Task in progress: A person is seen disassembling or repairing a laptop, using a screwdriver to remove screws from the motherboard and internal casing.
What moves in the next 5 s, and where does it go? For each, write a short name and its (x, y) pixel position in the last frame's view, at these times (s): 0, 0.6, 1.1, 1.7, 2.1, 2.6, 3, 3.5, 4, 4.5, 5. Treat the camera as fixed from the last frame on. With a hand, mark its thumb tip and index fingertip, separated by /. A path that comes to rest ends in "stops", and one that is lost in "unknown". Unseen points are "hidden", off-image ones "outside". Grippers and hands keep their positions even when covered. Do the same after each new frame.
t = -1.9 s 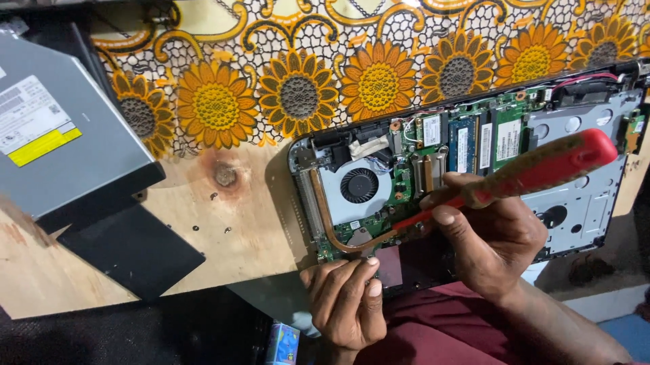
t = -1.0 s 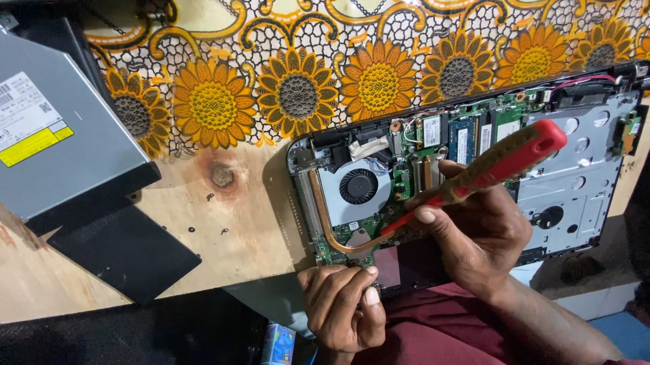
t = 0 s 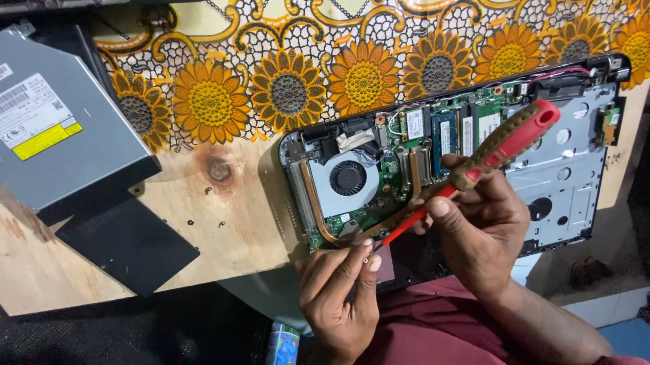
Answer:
red and tan screwdriver: (469, 174) (447, 241) (395, 301) (418, 218) (396, 164) (370, 164) (321, 143) (299, 146) (282, 143) (284, 137) (437, 153)
small dark screw: (365, 261) (361, 293) (311, 269) (257, 242) (224, 226) (241, 214) (241, 214) (241, 214) hidden hidden hidden
left hand: (373, 258)/(369, 241) (359, 299)/(378, 307) (364, 310)/(368, 320) (230, 254)/(225, 247) (227, 236)/(223, 244) (225, 229)/(227, 242) (227, 230)/(226, 241) (259, 248)/(251, 252) (289, 201)/(275, 174) (295, 201)/(276, 172) (292, 197)/(281, 167)
right hand: (434, 203)/(447, 171) (424, 281)/(415, 274) (372, 332)/(382, 324) (383, 236)/(384, 227) (374, 190)/(369, 166) (357, 187)/(362, 188) (330, 159)/(350, 168) (309, 156)/(305, 149) (310, 155)/(329, 161) (309, 158)/(328, 162) (393, 188)/(404, 117)

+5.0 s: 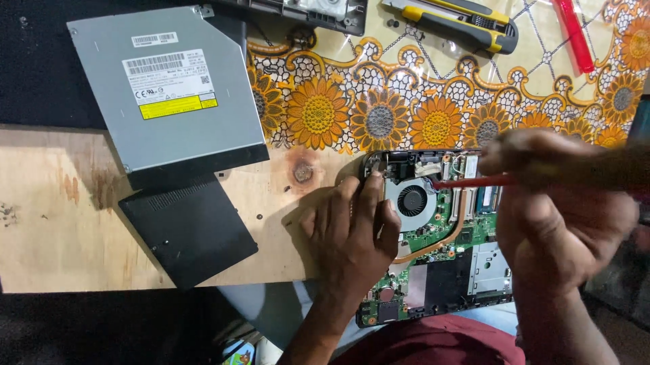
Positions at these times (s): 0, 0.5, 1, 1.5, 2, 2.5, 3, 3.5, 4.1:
red and tan screwdriver: (559, 172) (503, 198) (492, 189) (470, 178) (484, 184) (472, 201) (465, 212) (468, 206) (472, 206)
left hand: (384, 203)/(378, 176) (387, 200)/(377, 168) (385, 200)/(377, 168) (385, 202)/(375, 167) (373, 188)/(365, 157) (375, 159)/(371, 159) (374, 160)/(370, 153) (371, 179)/(369, 146) (370, 180)/(367, 150)
right hand: (515, 196)/(526, 146) (450, 192)/(479, 172) (440, 189)/(463, 166) (420, 169)/(462, 179) (551, 223)/(571, 193) (486, 228)/(552, 221) (515, 238)/(533, 232) (494, 227)/(540, 237) (476, 232)/(547, 227)

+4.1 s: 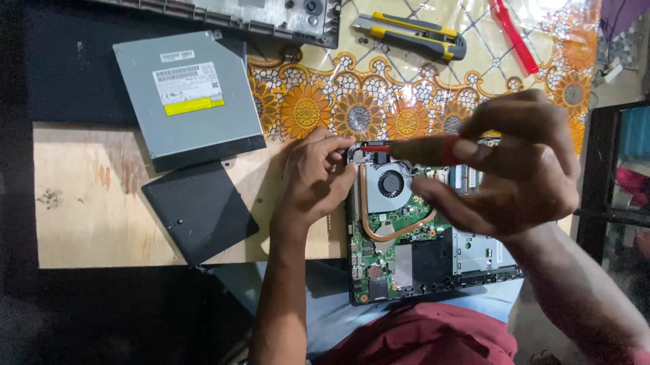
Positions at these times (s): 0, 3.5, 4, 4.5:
red and tan screwdriver: (418, 150) (472, 216) (458, 210) (444, 190)
right hand: (424, 171)/(471, 158) (485, 208)/(583, 182) (532, 205)/(515, 192) (508, 190)/(517, 176)

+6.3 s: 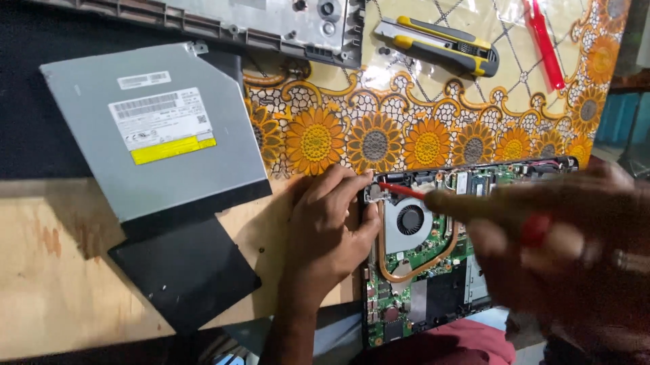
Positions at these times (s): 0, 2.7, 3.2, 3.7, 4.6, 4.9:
red and tan screwdriver: (462, 209) hidden hidden hidden (632, 325) (621, 317)
left hand: (371, 206)/(370, 179) (408, 227)/(373, 196) (273, 305)/(270, 292) (318, 298)/(323, 279) (420, 289)/(434, 272) (408, 282)/(437, 267)

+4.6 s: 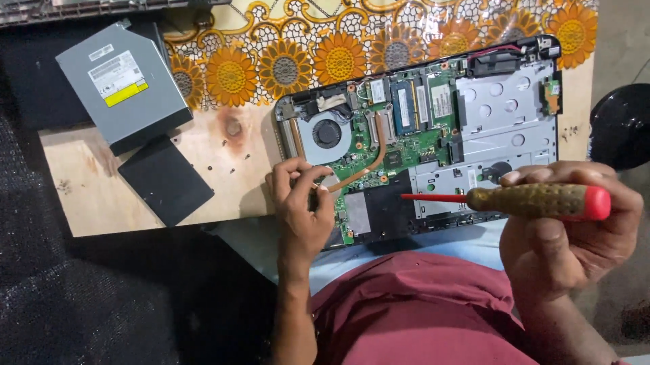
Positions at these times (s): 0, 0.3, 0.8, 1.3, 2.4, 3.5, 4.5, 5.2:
red and tan screwdriver: (508, 200) (488, 190) (464, 201) (532, 187) (542, 165) (555, 187) (552, 157) (527, 133)
left hand: (318, 190)/(329, 174) (310, 186)/(331, 170) (329, 208)/(330, 200) (331, 211)/(334, 201) (332, 206)/(331, 202) (328, 209)/(325, 206) stops
right hand: (554, 227)/(587, 185) (519, 213)/(581, 182) (490, 220)/(551, 190) (571, 192)/(575, 179) (579, 178)/(597, 164) (582, 210)/outside (559, 182)/(645, 180) (536, 153)/(580, 129)

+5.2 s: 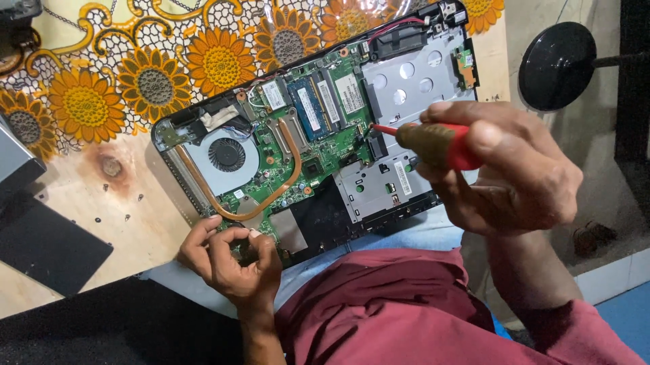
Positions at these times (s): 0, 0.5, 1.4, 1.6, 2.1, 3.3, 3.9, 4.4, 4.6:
red and tan screwdriver: (427, 141) (422, 136) (449, 137) (399, 127) (398, 118) (440, 96) (507, 76) (480, 74) (449, 76)
small dark screw: (372, 126) (372, 126) hidden hidden hidden hidden (372, 122) (354, 146) (340, 153)
left hand: (251, 243)/(249, 237) (251, 237)/(247, 237) (392, 131)/(405, 111) (397, 130)/(391, 118) (397, 132)/(389, 98) (365, 120)/(365, 89) (343, 128)/(359, 100) (358, 179)/(351, 143) (329, 180)/(326, 154)
right hand: (442, 160)/(479, 134) (460, 139)/(457, 131) (443, 172)/(472, 95) (404, 163)/(418, 90) (393, 127)/(389, 118) (386, 126)/(400, 105) (424, 112)/(449, 82) (405, 124)/(428, 96) (371, 134)/(392, 102)

